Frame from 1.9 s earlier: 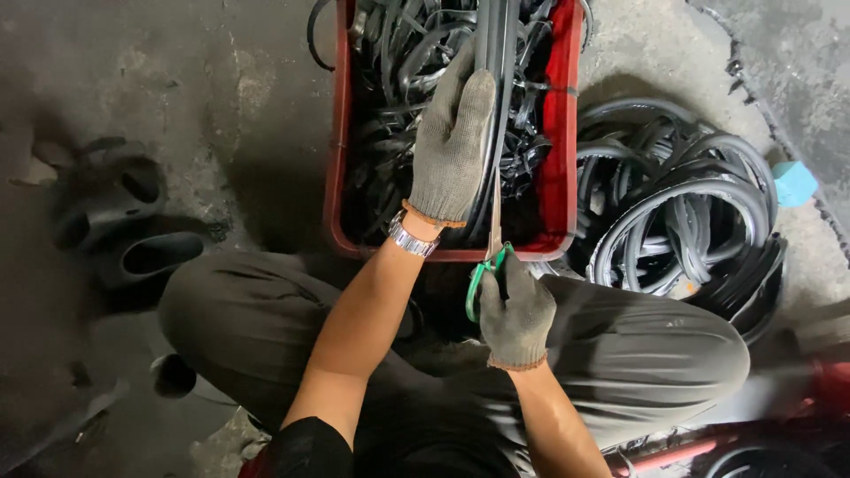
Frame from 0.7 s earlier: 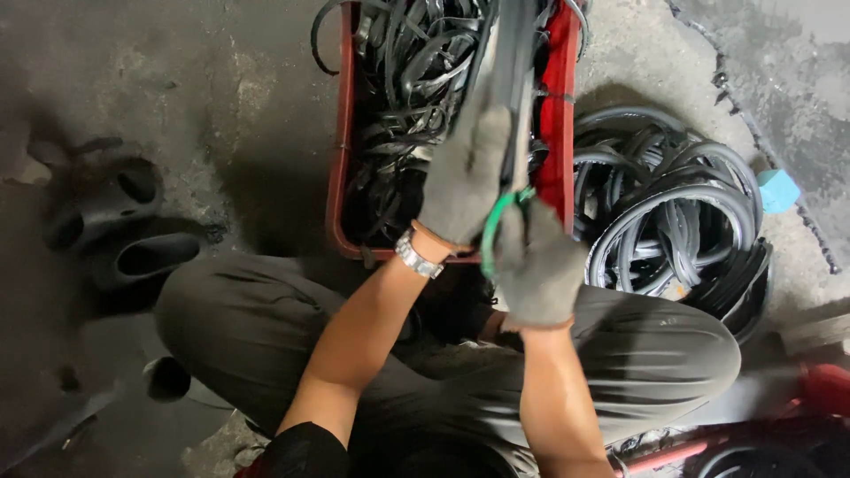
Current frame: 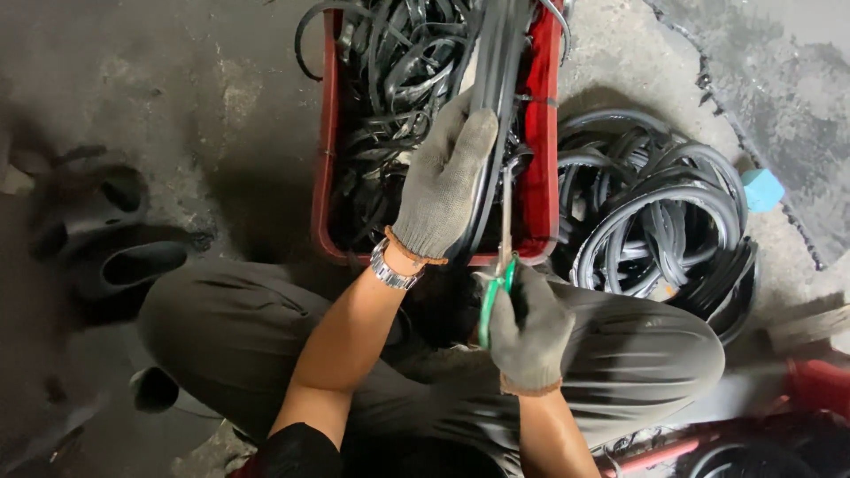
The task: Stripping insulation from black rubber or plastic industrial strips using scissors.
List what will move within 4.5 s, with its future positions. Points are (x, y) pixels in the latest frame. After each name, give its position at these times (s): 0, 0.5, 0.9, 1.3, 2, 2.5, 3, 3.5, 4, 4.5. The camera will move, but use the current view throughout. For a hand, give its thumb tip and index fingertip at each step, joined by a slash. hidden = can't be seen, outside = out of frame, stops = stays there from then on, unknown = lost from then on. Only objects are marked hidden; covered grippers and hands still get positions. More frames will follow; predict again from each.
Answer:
green-handled scissors: (505, 252) (488, 256) (514, 221) (536, 233) (497, 237) (533, 174) (568, 211) (534, 226) (506, 252) (530, 262)
black rubber ring: (491, 113) (482, 114) (497, 105) (512, 109) (488, 108) (502, 111) (537, 93) (517, 98) (523, 109) (526, 93)
left hand: (487, 111)/(494, 87) (478, 115)/(482, 77) (498, 131)/(496, 94) (513, 129)/(508, 87) (485, 113)/(483, 77) (496, 105)/(504, 104) (561, 60)/(567, 27) (502, 130)/(510, 125) (514, 100)/(531, 86) (535, 70)/(540, 41)
right hand: (501, 284)/(504, 265) (481, 288)/(494, 275) (501, 250)/(512, 249) (531, 264)/(538, 252) (489, 267)/(501, 259) (531, 207)/(536, 206) (560, 245)/(540, 233) (536, 259)/(522, 252) (503, 285)/(499, 266) (515, 290)/(521, 275)

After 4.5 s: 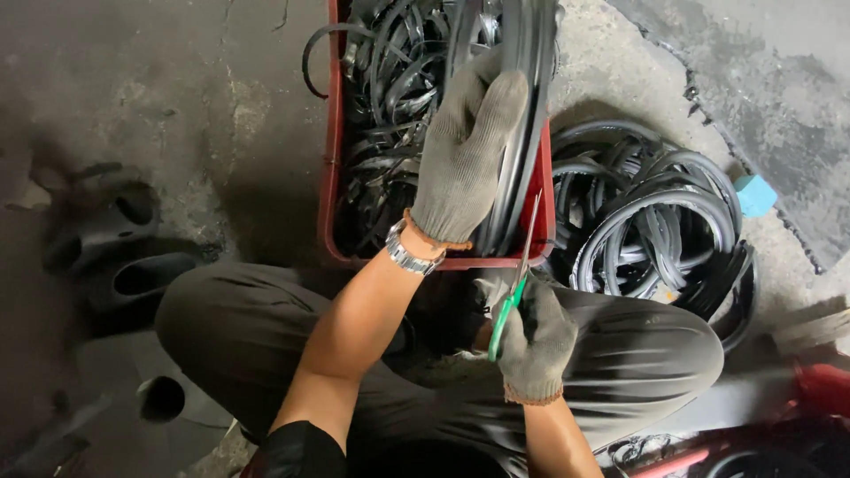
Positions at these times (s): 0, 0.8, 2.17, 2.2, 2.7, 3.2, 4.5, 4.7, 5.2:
green-handled scissors: (522, 272) (499, 255) (492, 261) (493, 260) (504, 225) (501, 250) (530, 145) (514, 184) (542, 230)
black rubber ring: (507, 113) (487, 110) (478, 115) (479, 115) (486, 109) (483, 114) (497, 121) (481, 131) (506, 114)
left hand: (512, 92)/(520, 65) (490, 73)/(492, 39) (479, 98)/(478, 71) (481, 99)/(478, 76) (484, 103)/(480, 77) (485, 112)/(477, 72) (503, 136)/(493, 95) (476, 106)/(483, 54) (523, 79)/(514, 33)
right hand: (508, 300)/(514, 286) (490, 282)/(502, 267) (485, 288)/(501, 277) (485, 286)/(501, 276) (497, 249)/(511, 241) (492, 276)/(509, 257) (535, 165)/(535, 168) (515, 210)/(517, 202) (536, 259)/(522, 245)

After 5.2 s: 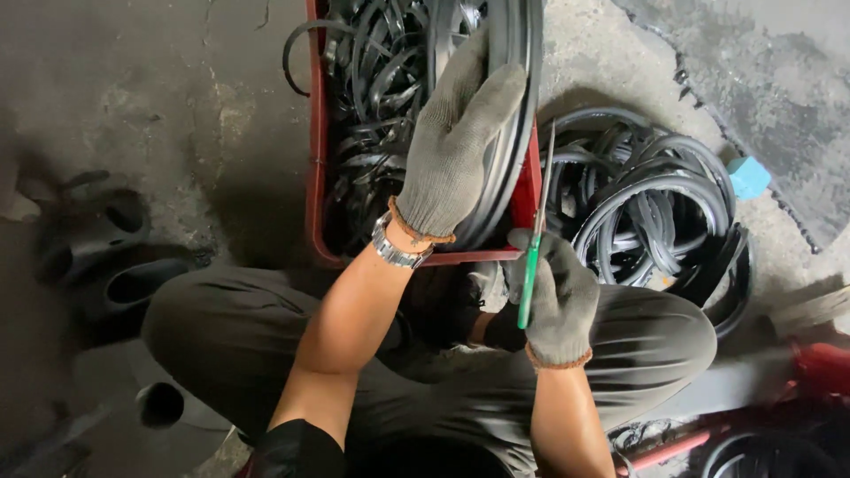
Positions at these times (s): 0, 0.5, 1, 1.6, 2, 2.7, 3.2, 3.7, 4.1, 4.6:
green-handled scissors: (539, 223) (483, 236) (475, 229) (478, 185) (514, 174) (490, 241) (493, 161) (485, 162) (489, 164) (497, 168)
black rubber ring: (494, 106) (468, 98) (458, 91) (457, 90) (472, 106) (465, 108) (469, 110) (411, 118) (463, 217) (542, 193)
left hand: (508, 70)/(500, 22) (465, 98)/(446, 43) (455, 107)/(433, 47) (453, 100)/(436, 40) (481, 125)/(459, 71) (472, 120)/(464, 80) (474, 120)/(459, 86) (366, 138)/(380, 98) (442, 355)/(442, 242) (453, 261)/(458, 166)
right hand: (534, 253)/(520, 239) (482, 265)/(494, 245) (469, 254)/(489, 238) (480, 216)/(484, 224) (526, 198)/(520, 203) (491, 270)/(495, 260) (499, 186)/(500, 188) (483, 172)/(502, 157) (533, 163)/(514, 151) (648, 182)/(632, 161)

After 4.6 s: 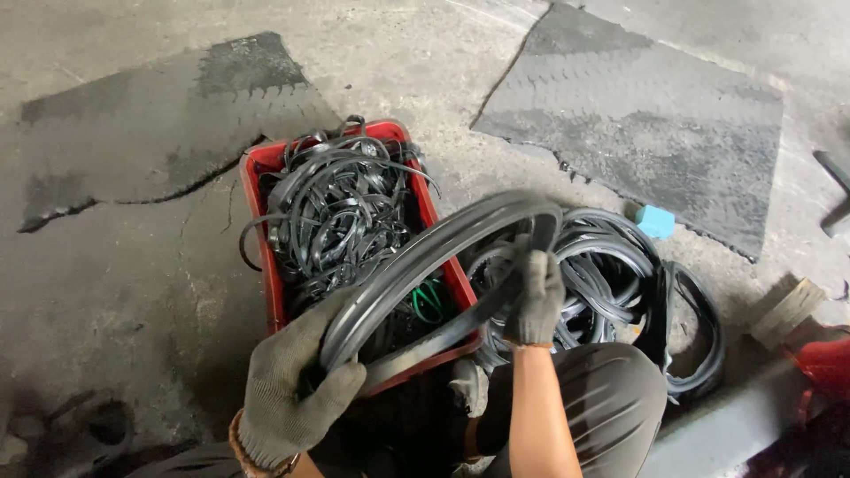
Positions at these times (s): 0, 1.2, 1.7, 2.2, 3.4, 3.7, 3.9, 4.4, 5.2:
green-handled scissors: (416, 281) (416, 281) (416, 281) (416, 281) (416, 281) (430, 277) (437, 279) (431, 282) (425, 266)
black rubber ring: (441, 289) (431, 224) (424, 227) (443, 268) (314, 294) (309, 268) (321, 268) (327, 263) (330, 251)
left hand: (355, 359)/(345, 292) (356, 258)/(357, 253) (356, 273)/(361, 277) (315, 298)/(351, 302) (227, 294)/(286, 302) (225, 285)/(285, 285) (263, 260)/(303, 256) (291, 244)/(330, 241) (301, 244)/(333, 230)
right hand: (537, 253)/(525, 242) (506, 271)/(504, 266) (496, 274)/(506, 268) (553, 265)/(525, 270) (448, 271)/(433, 276) (419, 294)/(432, 283) (425, 293)/(443, 285) (435, 282)/(422, 260) (438, 284)/(455, 284)

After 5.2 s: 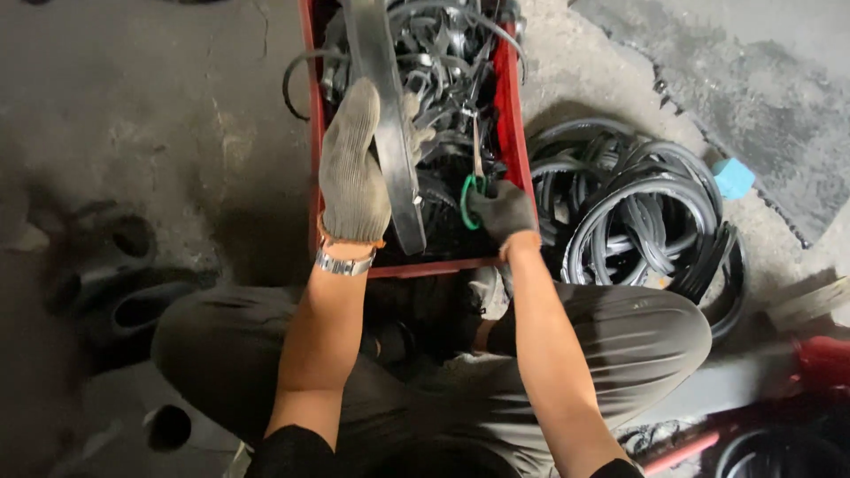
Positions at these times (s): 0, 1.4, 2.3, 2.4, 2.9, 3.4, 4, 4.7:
green-handled scissors: (478, 170) (430, 223) (428, 220) (425, 217) (424, 226) (428, 217) (431, 208) (418, 201)
black rubber ring: (388, 119) (393, 129) (409, 130) (408, 130) (398, 129) (404, 128) (419, 124) (418, 120)
left hand: (358, 100)/(394, 93) (389, 140)/(375, 95) (383, 129)/(398, 103) (380, 123)/(413, 103) (368, 121)/(417, 114) (387, 140)/(414, 109) (417, 138)/(430, 118) (412, 132)/(440, 117)
right hand: (469, 193)/(483, 197) (454, 265)/(471, 245) (449, 257)/(476, 240) (451, 255)/(477, 237) (460, 265)/(473, 243) (458, 265)/(483, 242) (463, 257)/(486, 235) (456, 251)/(484, 224)

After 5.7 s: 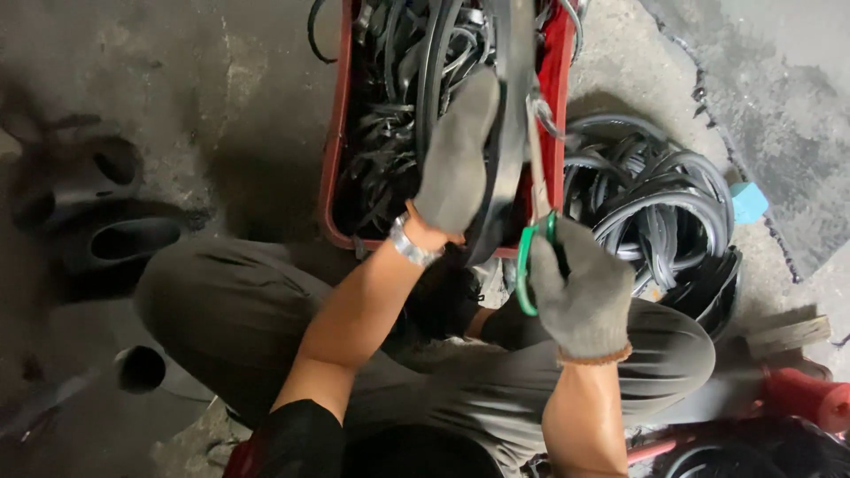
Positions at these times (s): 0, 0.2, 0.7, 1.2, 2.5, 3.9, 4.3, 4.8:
green-handled scissors: (541, 202) (528, 228) (516, 240) (492, 250) (499, 223) (517, 212) (509, 244) (526, 217)
black rubber ring: (491, 106) (504, 105) (528, 67) (502, 85) (501, 92) (511, 95) (517, 97) (516, 102)
left hand: (490, 104)/(528, 91) (479, 29)/(505, 71) (506, 23)/outside (487, 79)/(506, 62) (482, 93)/(506, 75) (495, 109)/(508, 97) (502, 106)/(525, 105) (509, 122)/(525, 123)
right hand: (536, 236)/(544, 221) (523, 259)/(536, 248) (503, 272)/(525, 249) (486, 271)/(499, 265) (478, 247)/(518, 232) (495, 242)/(526, 228) (489, 270)/(517, 253) (505, 248)/(530, 230)

